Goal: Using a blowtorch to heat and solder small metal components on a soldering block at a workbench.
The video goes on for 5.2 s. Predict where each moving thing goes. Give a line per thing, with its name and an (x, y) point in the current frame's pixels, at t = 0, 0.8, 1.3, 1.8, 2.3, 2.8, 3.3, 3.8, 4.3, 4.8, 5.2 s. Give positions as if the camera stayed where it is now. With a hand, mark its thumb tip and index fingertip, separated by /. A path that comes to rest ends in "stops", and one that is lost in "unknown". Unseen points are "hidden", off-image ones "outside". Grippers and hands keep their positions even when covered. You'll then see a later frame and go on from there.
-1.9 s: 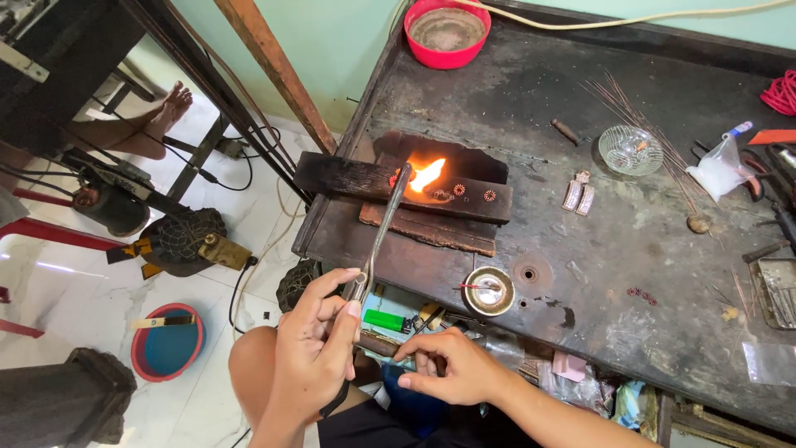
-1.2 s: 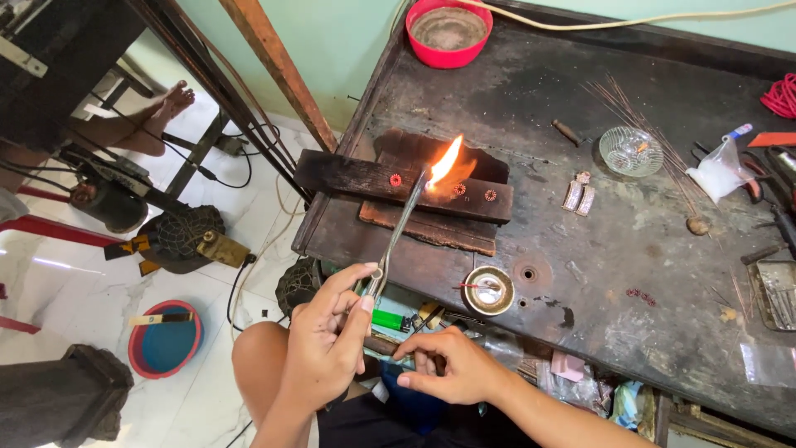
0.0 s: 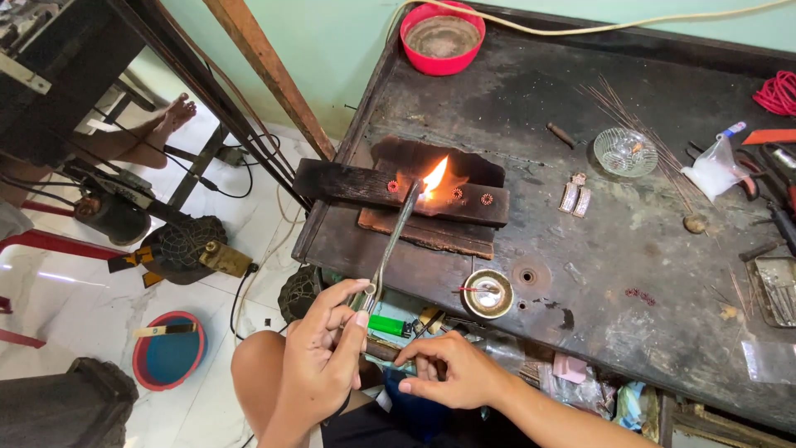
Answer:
metal gas blowtorch: (374, 283) (366, 273) (369, 285) (381, 280) (369, 268) (371, 284) (380, 266) (360, 273) (372, 285) (368, 267) (366, 286)
left hand: (361, 319)/(368, 284) (355, 310)/(362, 275) (355, 321)/(363, 287) (366, 315)/(376, 281) (356, 305)/(363, 271) (357, 322)/(365, 288) (366, 302)/(376, 269) (349, 308)/(355, 275) (358, 320)/(367, 285) (354, 305)/(363, 271) (352, 323)/(360, 289)

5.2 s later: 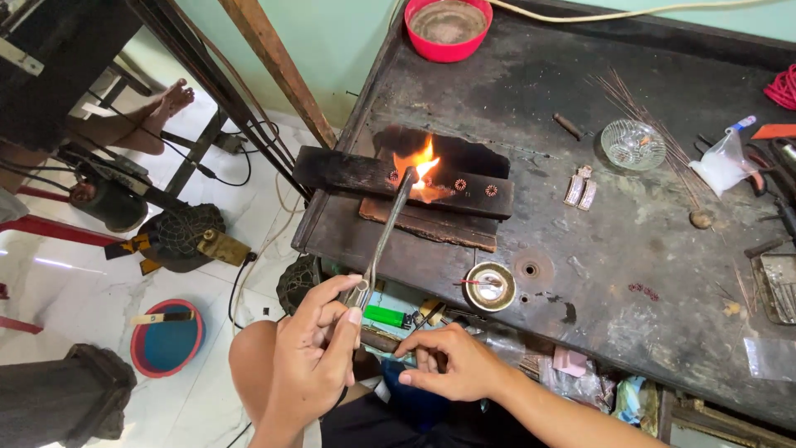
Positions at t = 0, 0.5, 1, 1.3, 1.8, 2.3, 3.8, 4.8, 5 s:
metal gas blowtorch: (367, 277) (383, 268) (367, 267) (367, 276) (367, 277) (373, 275) (369, 268) stops
left hand: (353, 316)/(360, 281) (369, 302)/(379, 267) (353, 304)/(360, 269) (354, 313)/(362, 278) (353, 312)/(358, 277) (358, 312)/(367, 275) (356, 302)/(364, 269) stops

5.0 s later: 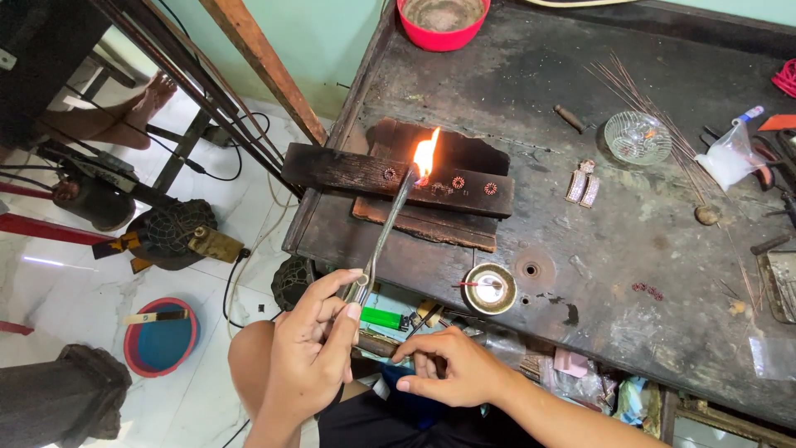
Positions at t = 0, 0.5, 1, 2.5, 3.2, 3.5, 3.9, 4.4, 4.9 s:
metal gas blowtorch: (367, 273) (364, 273) (365, 272) (389, 278) (394, 277) (393, 283) (402, 284) (405, 275) (395, 270)
left hand: (352, 310)/(360, 274) (349, 310)/(357, 275) (353, 309)/(361, 273) (375, 314)/(382, 281) (381, 315)/(389, 280) (381, 322)/(390, 285) (387, 320)/(396, 285) (391, 313)/(401, 278) (383, 308)/(391, 273)

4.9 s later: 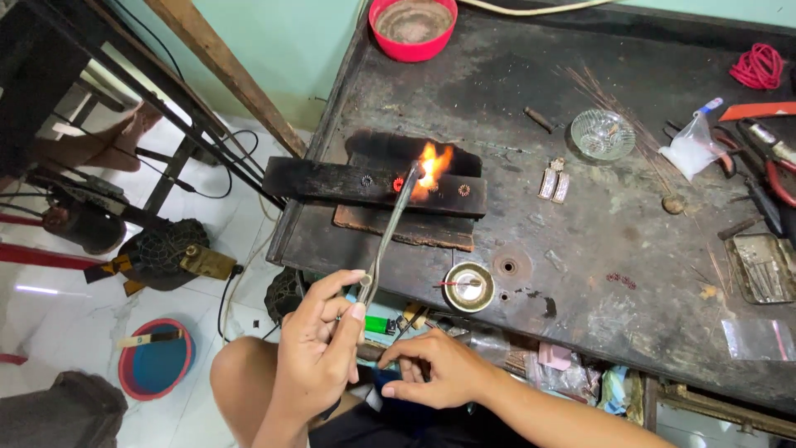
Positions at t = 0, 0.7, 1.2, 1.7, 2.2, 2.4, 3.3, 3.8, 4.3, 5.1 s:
metal gas blowtorch: (369, 274) (373, 277) (370, 279) (386, 285) (377, 277) (373, 286) (375, 281) (376, 282) (382, 280) (387, 285)
left hand: (358, 311)/(366, 277) (360, 315)/(370, 280) (357, 315)/(366, 280) (373, 323)/(382, 288) (363, 312)/(373, 278) (359, 322)/(367, 287) (362, 316)/(371, 282) (363, 317)/(372, 284) (369, 313)/(379, 280) (373, 318)/(385, 283)
right hand: (383, 393)/(380, 371) (383, 393)/(380, 372) (382, 393)/(380, 372) (384, 393)/(381, 370) (378, 413)/(368, 377) (376, 447)/(352, 386) (362, 446)/(329, 395) (355, 410)/(362, 385) (355, 410)/(367, 389) (354, 414)/(372, 391)

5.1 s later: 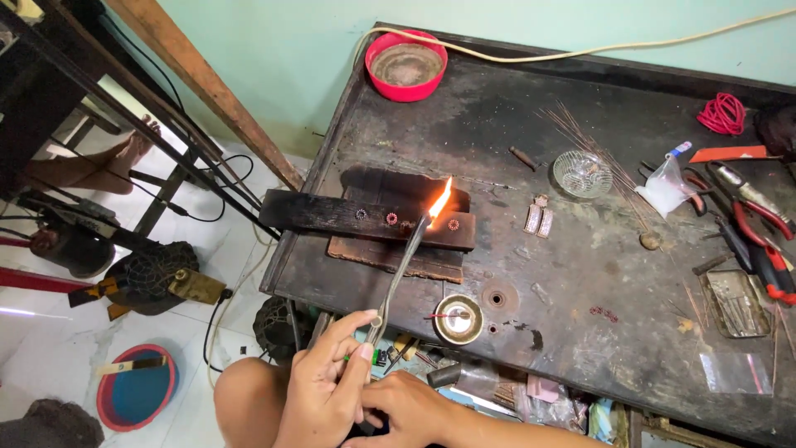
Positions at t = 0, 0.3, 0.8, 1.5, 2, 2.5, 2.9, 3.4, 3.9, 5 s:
right hand: (345, 445)/(363, 421) (345, 447)/(362, 423) (345, 447)/(353, 427) (344, 446)/(368, 423) (344, 446)/(363, 426) (344, 447)/(355, 425) (344, 447)/(364, 424) (345, 447)/(365, 426) (345, 446)/(347, 422) (345, 445)/(347, 420)

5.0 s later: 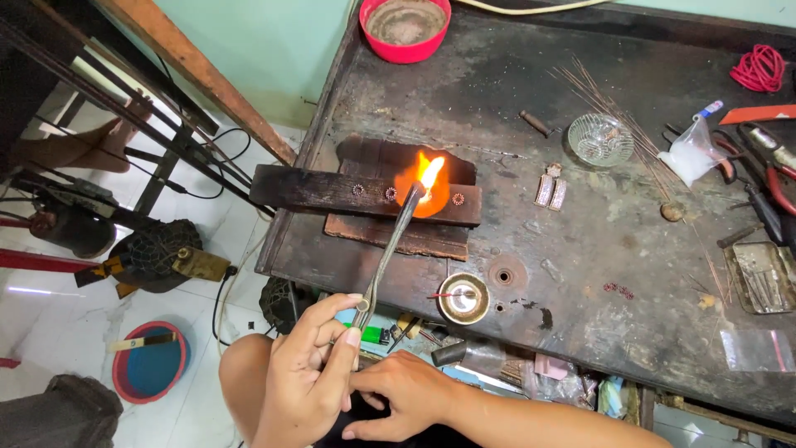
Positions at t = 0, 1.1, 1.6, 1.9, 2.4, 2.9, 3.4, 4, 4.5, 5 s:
metal gas blowtorch: (367, 299) (353, 289) (353, 283) (355, 282) (360, 280) (363, 284) (374, 295) (388, 298) (390, 299) (396, 300)
left hand: (353, 335)/(360, 297) (339, 325)/(348, 286) (339, 316)/(346, 281) (341, 316)/(350, 279) (344, 314)/(355, 277) (349, 321)/(359, 285) (360, 330)/(367, 293) (375, 334)/(385, 297) (377, 337)/(387, 299) (382, 336)/(391, 300)
right hand: (345, 433)/(347, 407) (347, 434)/(345, 406) (347, 433)/(345, 406) (347, 432)/(345, 405) (347, 431)/(345, 405) (347, 434)/(348, 405) (350, 447)/(348, 417) (349, 445)/(371, 413) (350, 444)/(369, 407) outside/(353, 408)

